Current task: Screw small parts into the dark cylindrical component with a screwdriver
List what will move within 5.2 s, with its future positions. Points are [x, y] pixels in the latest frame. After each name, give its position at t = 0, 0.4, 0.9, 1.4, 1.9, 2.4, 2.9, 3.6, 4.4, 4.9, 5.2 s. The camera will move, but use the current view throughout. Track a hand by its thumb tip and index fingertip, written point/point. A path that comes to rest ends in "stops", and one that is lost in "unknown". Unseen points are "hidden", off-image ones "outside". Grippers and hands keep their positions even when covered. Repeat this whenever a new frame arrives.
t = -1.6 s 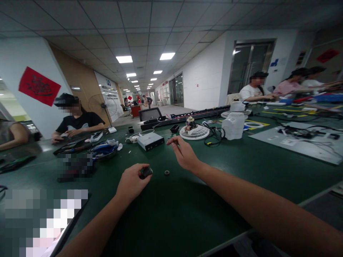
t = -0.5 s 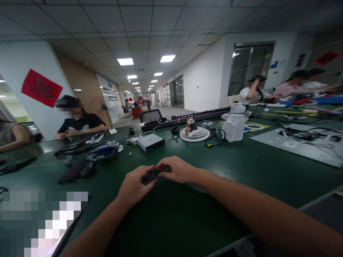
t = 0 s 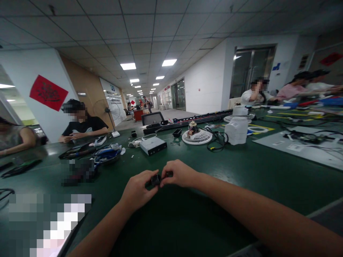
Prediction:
right hand: [162, 187]/[162, 180] [161, 182]/[164, 177] [163, 180]/[162, 179] [162, 183]/[163, 178] [163, 182]/[163, 179] [164, 179]/[162, 177] [162, 181]/[162, 178] [164, 185]/[164, 181] [163, 179]/[161, 179] [164, 183]/[157, 182] [162, 180]/[157, 177]

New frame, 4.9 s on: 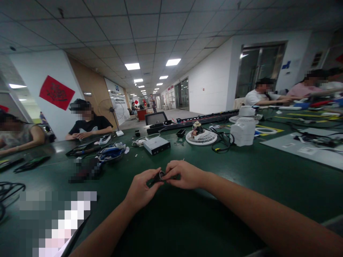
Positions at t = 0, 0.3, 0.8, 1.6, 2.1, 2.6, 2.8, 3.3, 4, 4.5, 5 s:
small screwdriver: [176, 175] [175, 171] [175, 162] [169, 163] [170, 162] [170, 164] [170, 165] [170, 165] [175, 170] [173, 172] [173, 174]
small round metal insert: [162, 175] [161, 174] [161, 174] [158, 174] [159, 176] [160, 177] [160, 178] [160, 178] [167, 181] [164, 177] [165, 180]
right hand: [169, 183]/[162, 182] [166, 180]/[161, 177] [172, 165]/[166, 164] [169, 159]/[168, 161] [170, 158]/[169, 160] [169, 160]/[169, 163] [169, 161]/[169, 163] [169, 161]/[168, 164] [170, 173]/[166, 173] [167, 179]/[165, 175] [167, 181]/[167, 179]

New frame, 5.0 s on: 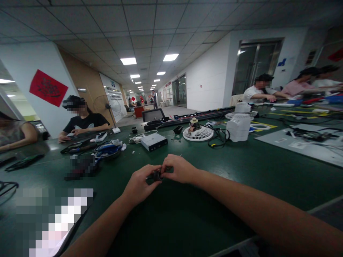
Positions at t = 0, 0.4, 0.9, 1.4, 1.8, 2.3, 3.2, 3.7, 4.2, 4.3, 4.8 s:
dark cylindrical component: [154, 177] [153, 177] [150, 172] [148, 172] [149, 172] [150, 173] [147, 172] [145, 172] [147, 172] [148, 172] [155, 177]
small screwdriver: [169, 169] [168, 170] [170, 153] [166, 157] [165, 159] [167, 161] [171, 152] [175, 166] [173, 165] [172, 165] [169, 165]
small round metal insert: [161, 176] [159, 176] [155, 170] [152, 169] [153, 170] [154, 172] [162, 189] hidden hidden hidden [162, 167]
left hand: [159, 182]/[162, 169] [157, 182]/[163, 168] [153, 176]/[156, 161] [151, 175]/[154, 159] [152, 175]/[155, 160] [152, 177]/[155, 160] [149, 176]/[152, 163] [144, 177]/[149, 165] [144, 178]/[151, 166] [145, 177]/[153, 166] [156, 181]/[161, 172]
right hand: [163, 177]/[163, 174] [161, 176]/[163, 172] [166, 155]/[164, 154] [165, 157]/[163, 157] [164, 158]/[163, 158] [164, 159]/[164, 160] [170, 154]/[165, 155] [161, 183]/[157, 182] [170, 171]/[170, 170] [169, 168]/[167, 168] [163, 169]/[160, 166]

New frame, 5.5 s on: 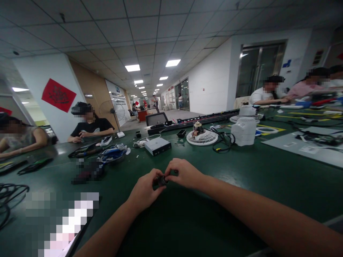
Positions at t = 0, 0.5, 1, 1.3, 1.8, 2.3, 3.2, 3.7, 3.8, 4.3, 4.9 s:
dark cylindrical component: [160, 182] [161, 183] [160, 183] [159, 180] [154, 174] [155, 177] [155, 179] [153, 177] [152, 177] [152, 177] [158, 182]
small screwdriver: [174, 172] [175, 174] [175, 175] [174, 170] [172, 159] [170, 164] [170, 165] [183, 162] [185, 162] [181, 165] [174, 173]
small round metal insert: [165, 179] [165, 182] [166, 182] [162, 178] [157, 172] [159, 175] [159, 178] [164, 179] stops
left hand: [164, 188]/[164, 177] [164, 188]/[166, 180] [163, 188]/[166, 180] [161, 185]/[165, 178] [156, 179]/[156, 168] [158, 181]/[159, 172] [157, 183]/[161, 174] [153, 180]/[158, 170] [152, 180]/[156, 170] [153, 181]/[157, 170] [161, 187]/[166, 171]
right hand: [167, 180]/[166, 177] [166, 180]/[170, 179] [168, 184]/[169, 182] [168, 177]/[168, 173] [173, 153]/[171, 157] [170, 159]/[168, 162] [169, 160]/[168, 162] [172, 164]/[167, 166] [170, 171]/[164, 171] [168, 184]/[167, 181] [166, 187]/[165, 180]

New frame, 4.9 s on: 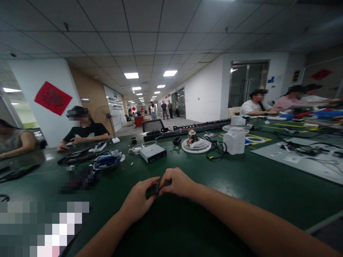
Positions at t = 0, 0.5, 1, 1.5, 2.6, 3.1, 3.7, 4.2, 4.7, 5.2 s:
dark cylindrical component: [152, 191] [153, 192] [154, 194] [149, 186] [150, 186] [151, 183] [148, 184] [152, 187] [153, 188] [148, 187]
small screwdriver: [168, 181] [169, 182] [177, 173] [177, 165] hidden hidden [170, 172] [170, 173] [168, 176] [168, 181]
small round metal insert: [158, 188] [159, 190] [161, 192] hidden [154, 184] [156, 181] [153, 182] [157, 186] [158, 186] [164, 189]
left hand: [155, 196]/[160, 179] [156, 198]/[161, 180] [157, 200]/[162, 176] [152, 190]/[156, 172] [152, 191]/[153, 170] [150, 185]/[152, 173] [150, 189]/[153, 177] [153, 191]/[158, 178] [154, 193]/[159, 180] [150, 190]/[152, 178]
right hand: [160, 196]/[159, 189] [160, 192]/[160, 189] [160, 193]/[165, 184] [164, 195]/[153, 193] unknown

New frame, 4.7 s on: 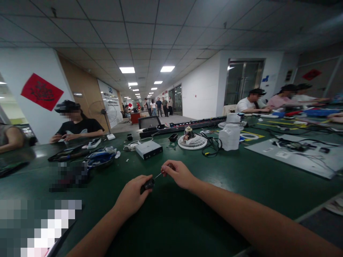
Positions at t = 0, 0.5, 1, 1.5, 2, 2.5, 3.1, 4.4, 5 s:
dark cylindrical component: [147, 185] [143, 183] [143, 184] [148, 189] [149, 193] [149, 195] [145, 185] stops
small screwdriver: [163, 172] [163, 177] [163, 182] [164, 183] [166, 179] [166, 183] [169, 165] [165, 167] [164, 167]
small round metal insert: [152, 183] [158, 186] [156, 187] [154, 188] [156, 192] [156, 192] [150, 184] stops
left hand: [149, 189]/[154, 177] [144, 186]/[147, 175] [144, 188]/[147, 175] [152, 196]/[156, 175] [153, 199]/[159, 178] [154, 201]/[161, 178] [147, 189]/[150, 170] [149, 189]/[151, 175] [150, 189]/[153, 176]
right hand: [160, 167]/[161, 172] [165, 167]/[164, 171] [158, 190]/[155, 185] [156, 194]/[155, 189] [156, 192]/[159, 185] [157, 191]/[161, 188] [165, 165]/[161, 162] [165, 164]/[164, 165] [165, 163]/[164, 165]

